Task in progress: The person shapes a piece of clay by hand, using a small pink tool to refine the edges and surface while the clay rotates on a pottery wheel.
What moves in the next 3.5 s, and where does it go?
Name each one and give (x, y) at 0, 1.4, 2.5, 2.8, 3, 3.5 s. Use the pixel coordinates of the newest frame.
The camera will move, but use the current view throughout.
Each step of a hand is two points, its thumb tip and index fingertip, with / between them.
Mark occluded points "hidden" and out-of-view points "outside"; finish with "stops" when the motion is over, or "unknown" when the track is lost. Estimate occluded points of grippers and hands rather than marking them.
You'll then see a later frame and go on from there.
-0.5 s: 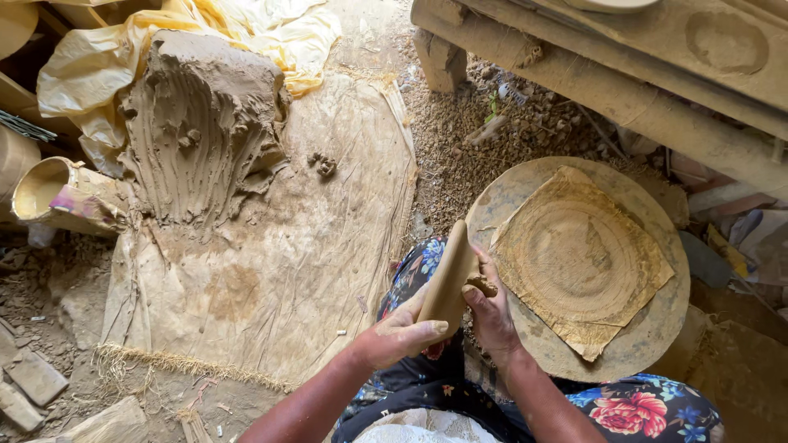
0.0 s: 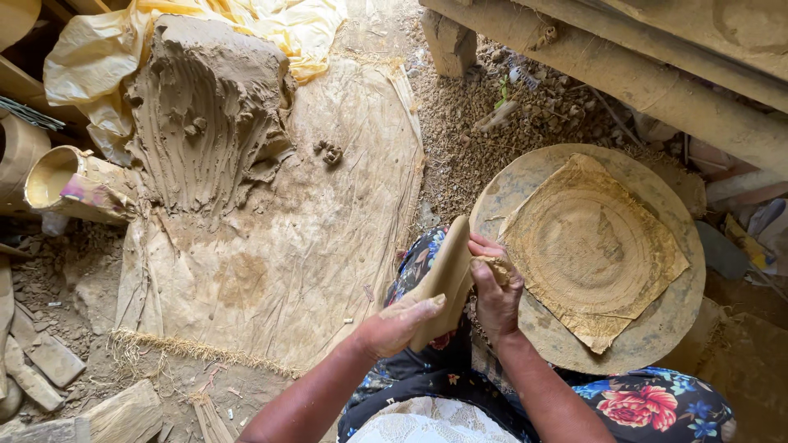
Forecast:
left hand: (439, 297)/(459, 287) (436, 289)/(455, 285) (436, 298)/(453, 281) (437, 298)/(457, 303) (443, 303)/(456, 287) (439, 301)/(456, 286)
right hand: (472, 264)/(472, 244) (468, 280)/(472, 244) (474, 262)/(469, 246) (457, 284)/(468, 241) (471, 276)/(470, 255) (452, 281)/(468, 258)

